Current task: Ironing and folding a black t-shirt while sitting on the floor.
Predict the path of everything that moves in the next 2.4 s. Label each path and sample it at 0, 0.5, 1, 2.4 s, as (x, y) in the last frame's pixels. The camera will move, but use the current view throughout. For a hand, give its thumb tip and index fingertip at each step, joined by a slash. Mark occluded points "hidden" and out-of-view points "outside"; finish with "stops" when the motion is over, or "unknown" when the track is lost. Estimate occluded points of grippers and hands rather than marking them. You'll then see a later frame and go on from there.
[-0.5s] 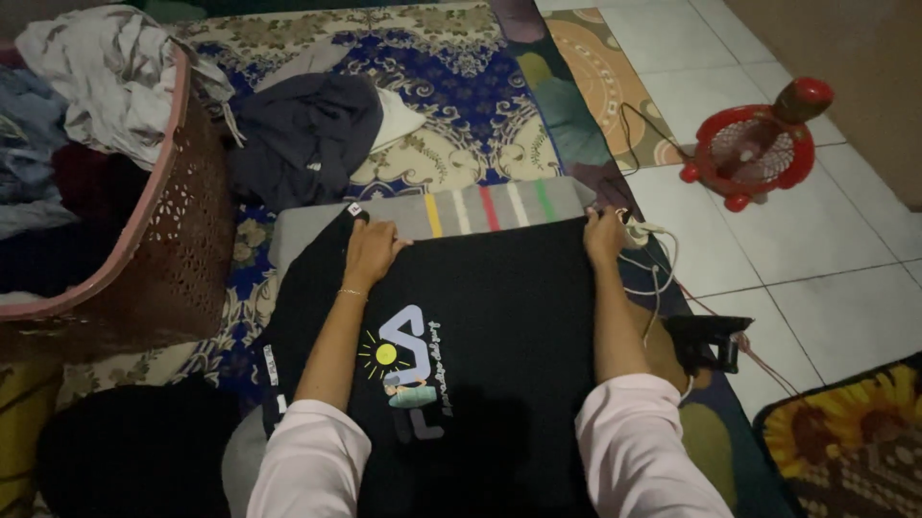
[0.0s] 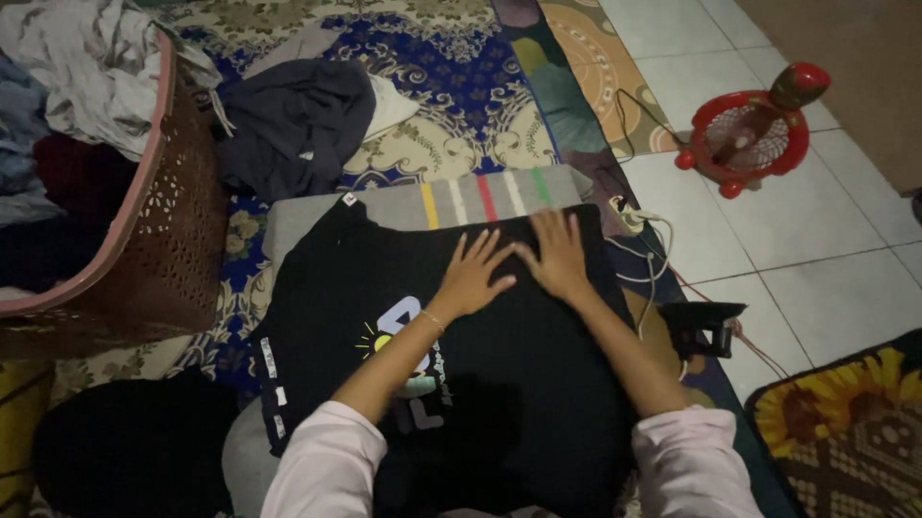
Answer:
black clothes iron: (702, 327) (702, 327) (702, 327) (482, 290)
left hand: (504, 275)/(502, 243) (471, 261)/(433, 228) (542, 318)/(533, 274) (361, 300)/(332, 269)
right hand: (533, 236)/(551, 206) (687, 274)/(710, 263) (683, 344)/(728, 373) (478, 287)/(488, 255)

